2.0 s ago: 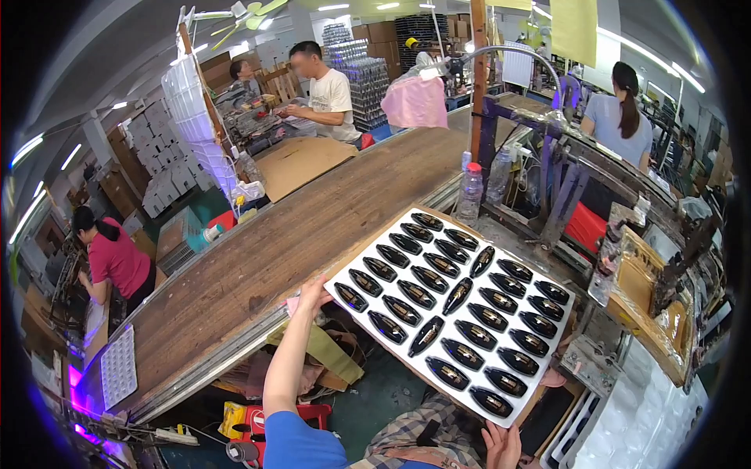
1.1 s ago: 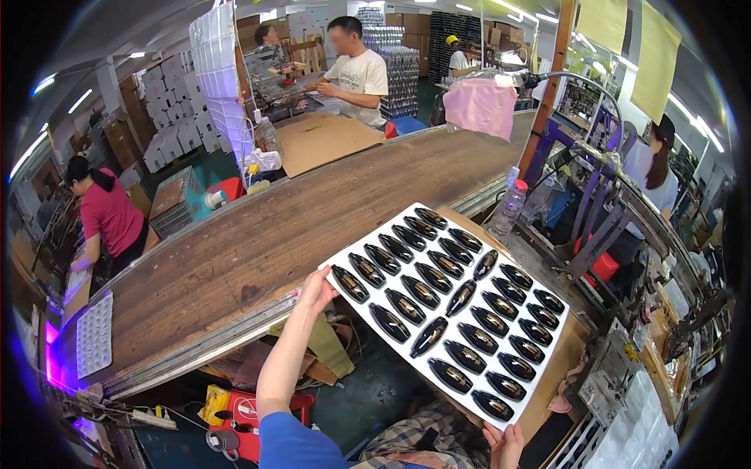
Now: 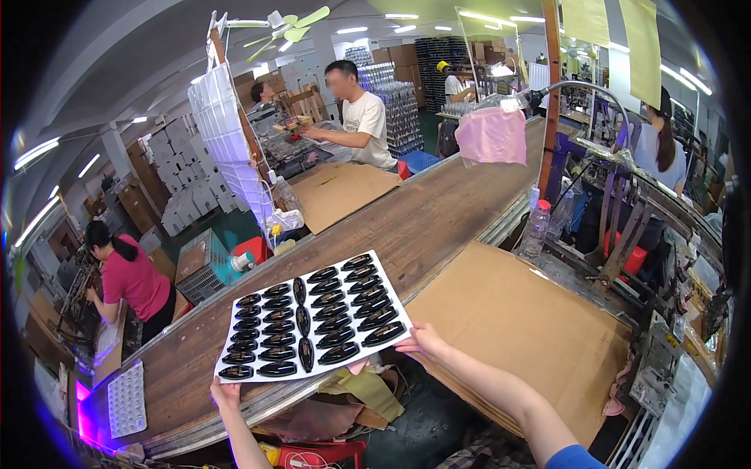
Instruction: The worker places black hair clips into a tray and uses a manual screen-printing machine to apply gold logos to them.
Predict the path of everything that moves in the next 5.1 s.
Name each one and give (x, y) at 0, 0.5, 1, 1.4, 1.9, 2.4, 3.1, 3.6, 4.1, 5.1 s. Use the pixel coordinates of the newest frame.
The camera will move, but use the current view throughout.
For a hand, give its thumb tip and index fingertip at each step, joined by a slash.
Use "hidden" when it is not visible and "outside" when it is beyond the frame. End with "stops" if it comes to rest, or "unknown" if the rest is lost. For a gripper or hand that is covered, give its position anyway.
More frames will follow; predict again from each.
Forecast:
white tray filled with printed black pieces: (307, 319) (323, 300) (336, 285) (335, 288) (287, 334) stops
left hand: (217, 375)/(222, 365) (251, 371)/(259, 361) (278, 359)/(290, 356) (282, 366)/(291, 362) (281, 365)/(291, 363) (575, 414)/(578, 409) (598, 438)/(602, 434) (593, 448)/(596, 445) (599, 455)/(603, 453) (594, 414)/(586, 368)
right hand: (411, 327)/(401, 327) (422, 295)/(415, 295) (459, 330)/(446, 331) (518, 390)/(503, 392) (544, 428)/(529, 425) outside unknown

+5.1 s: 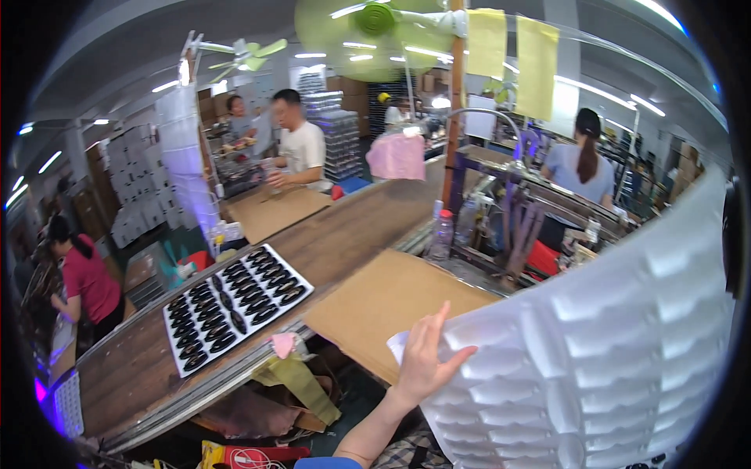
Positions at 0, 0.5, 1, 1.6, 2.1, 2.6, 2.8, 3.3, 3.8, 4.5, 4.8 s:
empty white molded plastic tray: (587, 363) (374, 331) (370, 329) (427, 326) stops
glossy black oval piece: (584, 440) (584, 440) (584, 440) (584, 440) (582, 437) (608, 405) (612, 352) hidden hidden hidden hidden
glossy black oval piece: (590, 421) (590, 421) (590, 421) (590, 421) (590, 421) (590, 421) (590, 421) (590, 421) (590, 421) (598, 413) (594, 401)
left hand: (476, 353)/(450, 307) (301, 381)/(289, 376) (310, 369)/(313, 366) (423, 381)/(428, 389) (436, 420)/(439, 418) (465, 424)/(474, 419) (463, 426)/(471, 417) (472, 403)/(476, 399) (487, 380)/(488, 361) (495, 390)/(491, 379) (496, 394)/(495, 380)
right hand: (491, 468)/(485, 467) (459, 424)/(459, 416) (501, 425)/(499, 418) (515, 437)/(512, 431) (573, 449)/(587, 429) (598, 416)/(615, 397) (602, 365)/(618, 338) (575, 344)/(582, 331) (604, 398)/(608, 385) (598, 422)/(606, 405) (595, 407)/(604, 393)

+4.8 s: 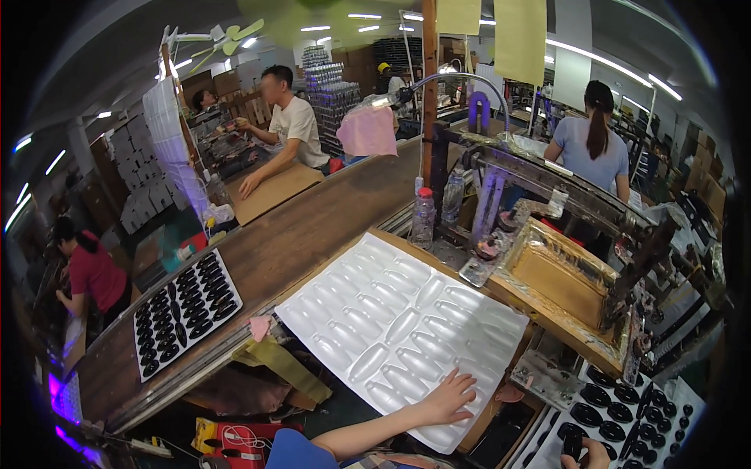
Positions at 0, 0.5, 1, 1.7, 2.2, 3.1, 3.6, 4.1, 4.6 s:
glossy black oval piece: hidden hidden hidden (523, 267) (476, 295) hidden hidden (506, 322) hidden
glossy black oval piece: (574, 447) (603, 436) (604, 445) (581, 398) (561, 364) hidden hidden hidden hidden
glossy black oval piece: (570, 430) (570, 430) (570, 430) (570, 430) (570, 430) (570, 430) (570, 430) (572, 435) (596, 422)
left hand: (470, 413)/(471, 398) (534, 349)/(538, 330) (548, 303)/(559, 290) (516, 262)/(523, 256) (456, 279)/(462, 277) (486, 319)/(490, 310) (484, 315)/(491, 307) (483, 316)/(492, 311) (481, 321)/(487, 312)
right hand: (571, 456)/(587, 440) (591, 444)/(614, 426) (592, 454)/(615, 425) (571, 366)/(583, 350) (557, 365)/(566, 349) (556, 374)/(566, 357) (566, 387)/(574, 375) (571, 443)/(587, 429) (592, 441)/(614, 424)

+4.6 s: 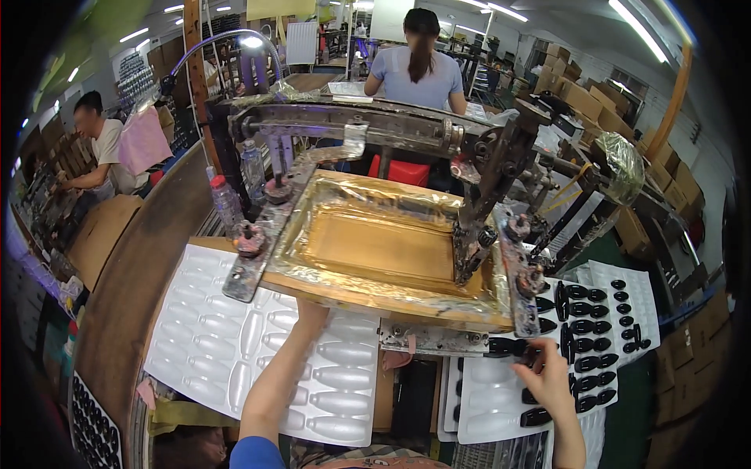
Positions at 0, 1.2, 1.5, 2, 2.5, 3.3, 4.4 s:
glossy black oval piece: (510, 347) (447, 324) hidden hidden hidden (349, 325) (349, 329)
left hand: (328, 291)/(330, 280) (320, 285)/(321, 288) (330, 287)/(324, 292) (353, 278)/(349, 263) (363, 234)/(368, 225) (325, 317)/(321, 315) (386, 247)/(386, 236)
right hand: (517, 371)/(534, 345) (449, 327)/(454, 307) (488, 365)/(498, 337) (508, 356)/(523, 328) (457, 326)/(462, 299) (492, 340)/(502, 322) (483, 329)/(492, 301)

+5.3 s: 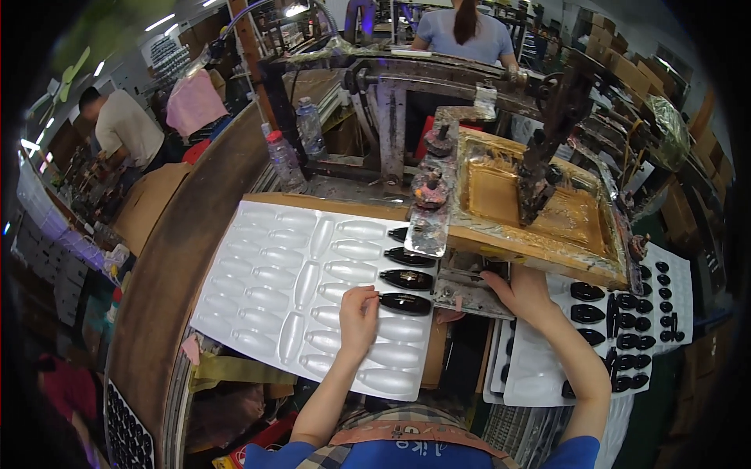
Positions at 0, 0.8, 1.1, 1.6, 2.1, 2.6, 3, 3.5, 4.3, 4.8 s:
glossy black oval piece: hidden hidden hidden hidden hidden hidden (347, 298) (361, 316) (399, 320) (398, 318)
glossy black oval piece: hidden hidden hidden hidden (585, 309) (562, 298) (538, 288) (502, 272) hidden hidden
left hand: (376, 300)/(375, 294) (392, 344)/(361, 301) unknown
right hand: (484, 276)/(502, 248) (562, 265)/(562, 251) (559, 299)/(563, 276) (569, 285)/(574, 270) (579, 317)/(591, 288) (531, 272)/(542, 250) (510, 278)/(521, 254) (496, 291)/(507, 261) (564, 272)/(570, 254) (562, 258)/(568, 240)

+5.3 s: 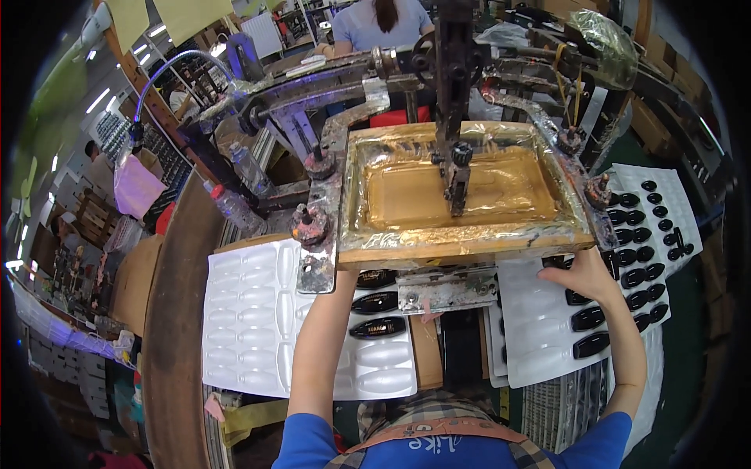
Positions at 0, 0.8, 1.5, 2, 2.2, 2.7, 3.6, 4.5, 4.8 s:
glossy black oval piece: hidden (350, 349) (360, 343) (358, 338) (366, 343) (379, 349) (365, 364) stops
glossy black oval piece: (559, 261) (454, 266) hidden hidden hidden hidden hidden hidden (324, 303)
glossy black oval piece: (590, 345) (590, 345) (590, 345) (590, 345) (587, 349) (586, 346) (592, 346) (568, 277) (483, 236)
left hand: (378, 208)/(375, 192) (304, 335)/(309, 328) (306, 344)/(311, 336) (311, 345)/(312, 338) (323, 349)/(325, 342) (343, 354)/(346, 350) (337, 337)/(335, 339) (367, 200)/(365, 182) (289, 294)/(284, 275)
right hand: (543, 273)/(553, 224) (445, 284)/(450, 237) (585, 328)/(587, 305) (582, 339)/(586, 322) (579, 348)/(585, 331) (578, 352)/(583, 333) (599, 357)/(602, 336) (566, 305)/(581, 268) (481, 261)/(485, 228)

